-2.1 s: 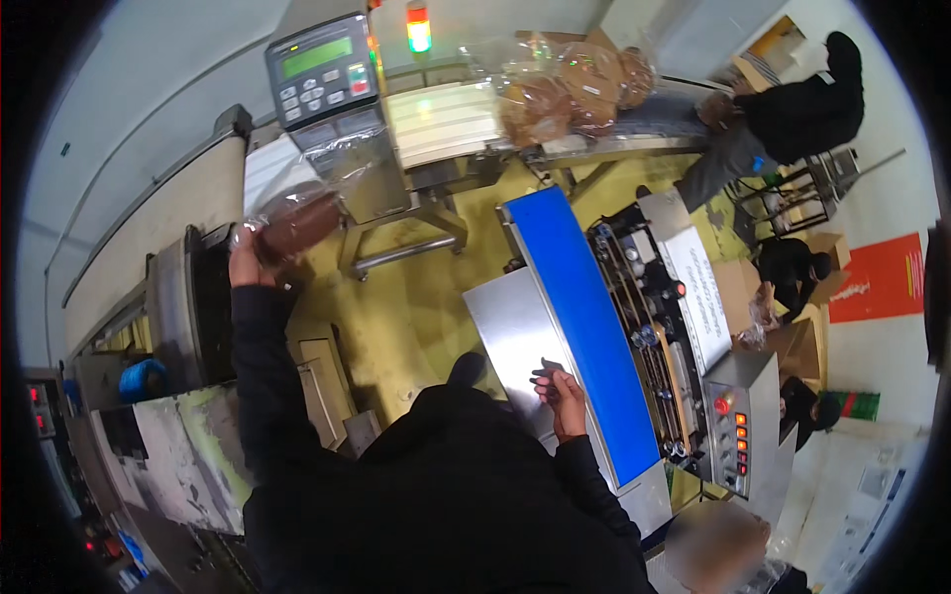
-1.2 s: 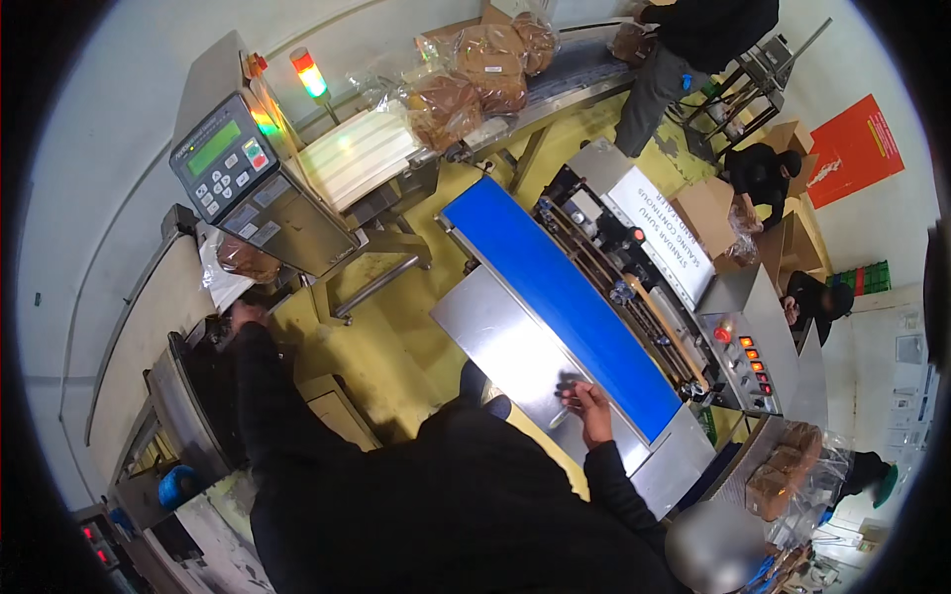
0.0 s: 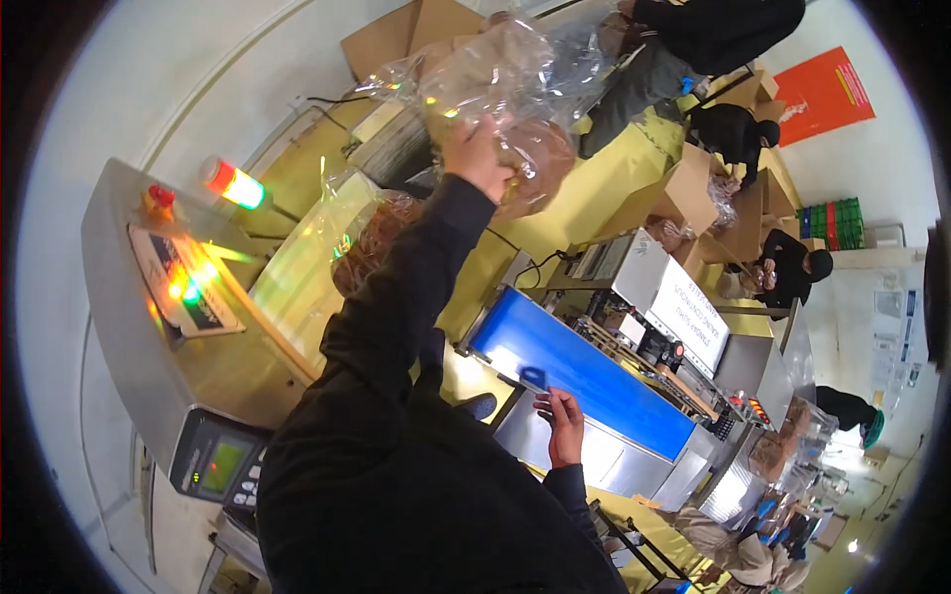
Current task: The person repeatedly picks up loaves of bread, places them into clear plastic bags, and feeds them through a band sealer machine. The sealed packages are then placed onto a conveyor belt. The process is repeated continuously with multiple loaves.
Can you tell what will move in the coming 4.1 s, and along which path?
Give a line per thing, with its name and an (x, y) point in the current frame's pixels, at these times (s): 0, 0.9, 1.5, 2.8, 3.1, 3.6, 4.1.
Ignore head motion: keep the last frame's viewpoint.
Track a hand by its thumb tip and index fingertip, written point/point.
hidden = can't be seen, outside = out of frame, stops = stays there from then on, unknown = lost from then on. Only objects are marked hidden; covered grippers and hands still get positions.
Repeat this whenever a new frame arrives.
bagged brown bread loaf: (371, 245) (454, 195) (395, 121) (407, 121) (407, 121) (435, 99) (513, 45)
bagged brown bread loaf: (517, 160) (476, 122) (476, 122) (527, 116) (507, 128) (507, 128) (523, 107)
left hand: (489, 118)/(494, 115) (432, 184)/(416, 177) (381, 87)/(375, 91) (484, 105)/(491, 108) (422, 138)/(375, 136) (431, 112)/(387, 105) (467, 70)/(449, 65)

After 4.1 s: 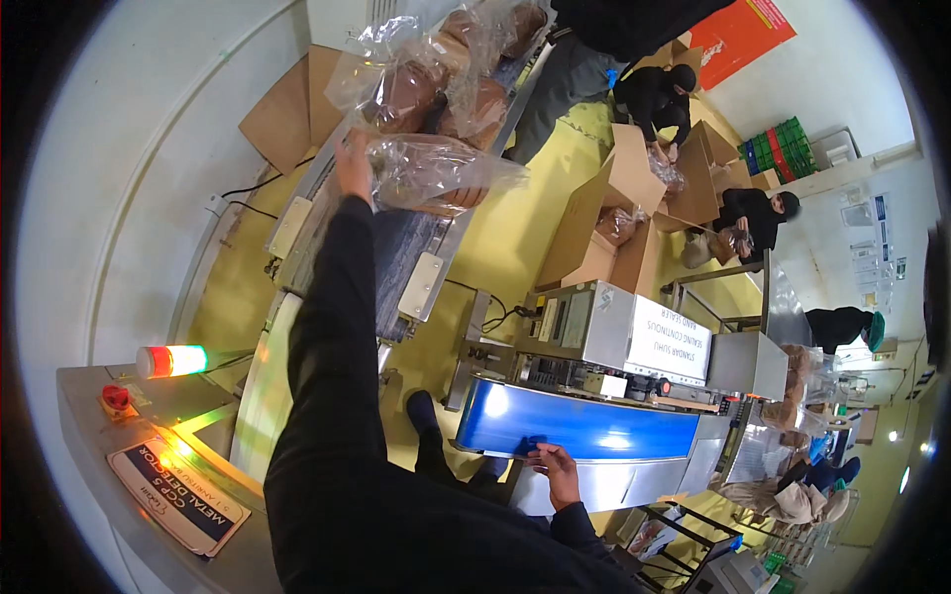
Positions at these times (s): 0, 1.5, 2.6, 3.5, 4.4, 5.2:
bagged brown bread loaf: (431, 174) (745, 380) hidden hidden hidden hidden
bagged brown bread loaf: hidden (795, 433) (788, 441) (727, 475) (756, 476) (732, 465)
left hand: (359, 146)/(340, 143) (689, 480)/(687, 475) (815, 428)/(810, 430) (740, 457)/(737, 449) (767, 459)/(762, 456) (731, 465)/(732, 458)
right hand: (544, 453)/(540, 448) (718, 486)/(714, 484) (786, 453)/(793, 448) (738, 501)/(745, 489) (781, 467)/(780, 466) (747, 473)/(747, 470)

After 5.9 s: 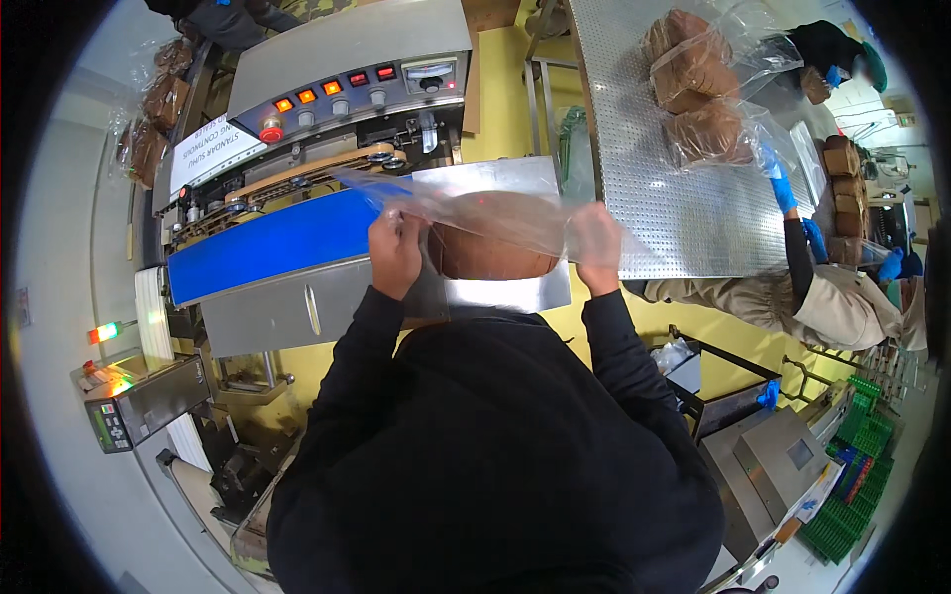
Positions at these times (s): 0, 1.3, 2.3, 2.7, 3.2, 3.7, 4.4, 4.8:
bagged brown bread loaf: (495, 236) (489, 277) (498, 258) (498, 245) (487, 241) (463, 236) (385, 260) (347, 265)
left hand: (417, 208)/(422, 216) (422, 230)/(430, 239) (430, 217)/(425, 197) (426, 206)/(421, 187) (416, 203)/(407, 183) (385, 206)/(370, 188) (318, 220)/(323, 220) (289, 221)/(293, 223)
right hand: (575, 220)/(574, 219) (546, 228)/(542, 224) (561, 214)/(556, 196) (557, 197)/(554, 180) (543, 188)/(540, 174) (516, 174)/(511, 160) (438, 190)/(456, 179) (386, 231)/(401, 222)

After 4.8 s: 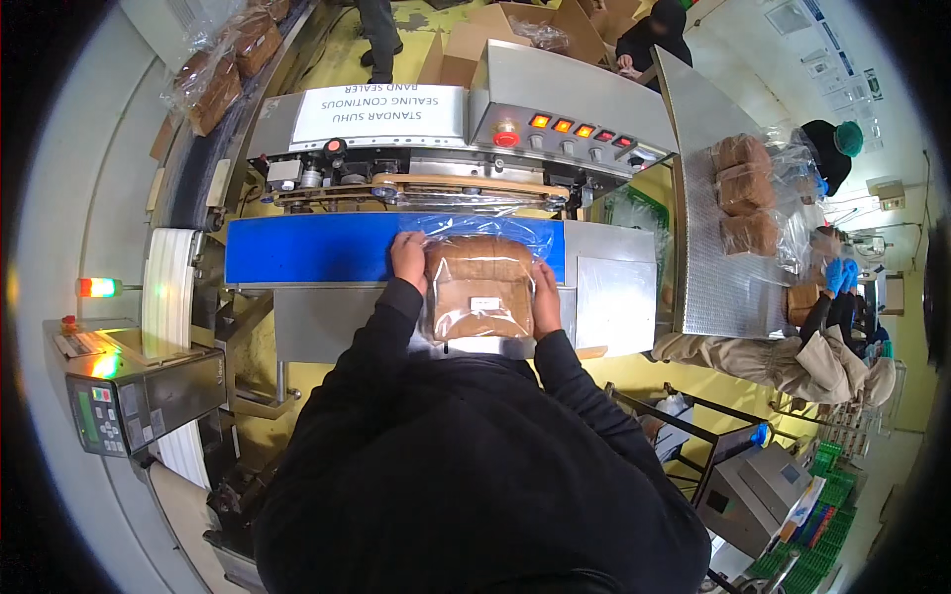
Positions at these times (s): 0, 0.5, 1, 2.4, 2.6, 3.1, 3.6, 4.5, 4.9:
bagged brown bread loaf: (480, 290) (434, 294) (387, 285) (176, 496) (153, 493) (168, 449) (220, 178) stops
left hand: (421, 230)/(423, 233) (372, 229)/(376, 235) (314, 232)/(320, 236) (184, 510)/(184, 501) (160, 501)/(160, 496) (174, 469)/(180, 470) (211, 454)/(217, 443) (299, 415)/(293, 419) (453, 357)/(448, 352)
right hand: (537, 267)/(536, 261) (481, 282)/(474, 280) (473, 290)/(467, 294) (420, 299)/(420, 301) (421, 297)/(422, 300) (472, 302)/(472, 304) (555, 312)/(552, 315) (480, 336)/(480, 338) (563, 328)/(562, 327)

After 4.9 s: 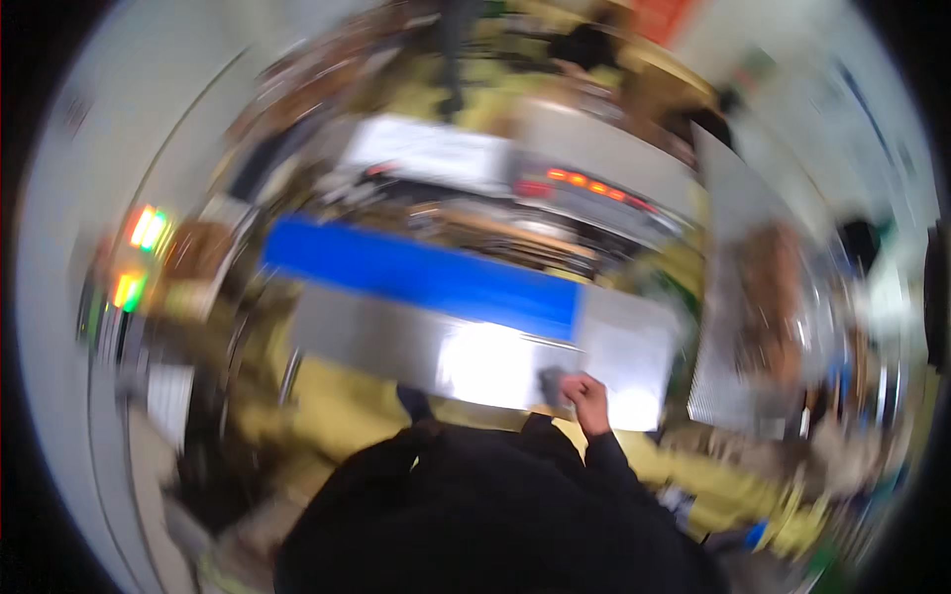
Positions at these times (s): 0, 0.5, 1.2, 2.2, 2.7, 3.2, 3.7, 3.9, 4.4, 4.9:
bagged brown bread loaf: (768, 357) (768, 357) (767, 352) (616, 334) (616, 331) (588, 390) stops
left hand: (456, 402)/(453, 397) (605, 424)/(605, 418) (800, 317)/(796, 326) (601, 297)/(606, 280) (617, 280)/(613, 293) (572, 320)/(571, 337) (572, 335)/(576, 344) (565, 337)/(569, 344) (572, 334)/(570, 343) (565, 340)/(563, 347)
right hand: (565, 386)/(564, 386) (794, 389)/(797, 389) (839, 363)/(839, 361) (689, 355)/(691, 354) (700, 336)/(692, 341) (651, 357)/(643, 359) (653, 369)/(643, 368) (654, 367)/(645, 369) (661, 365)/(671, 352) (664, 366)/(678, 350)

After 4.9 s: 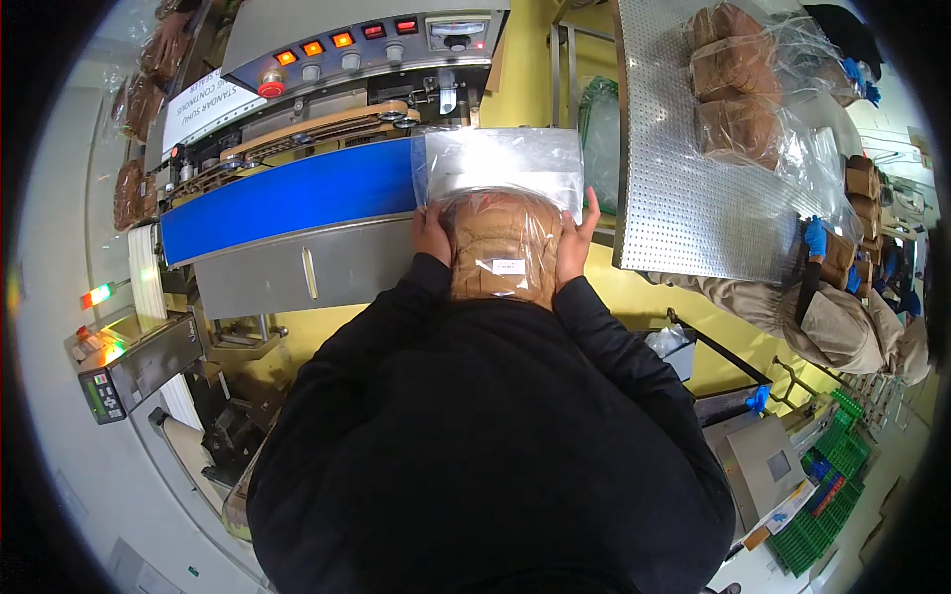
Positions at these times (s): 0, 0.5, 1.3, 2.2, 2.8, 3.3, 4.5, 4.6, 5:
bagged brown bread loaf: (504, 249) (519, 218) (507, 207) (418, 212) (357, 219) (307, 236) (216, 253) (211, 254) (209, 262)
left hand: (434, 203)/(440, 210) (427, 159)/(448, 170) (424, 156)/(436, 163) (334, 175)/(354, 181) (282, 174)/(297, 185) (246, 194)/(256, 201) (173, 225)/(184, 222) (172, 231)/(183, 230) (168, 275)/(172, 273)
right hand: (569, 213)/(589, 189) (595, 176)/(614, 151) (575, 166)/(587, 138) (479, 159)/(489, 142) (422, 163)/(421, 160) (357, 182)/(351, 190) (327, 218)/(330, 224) stops

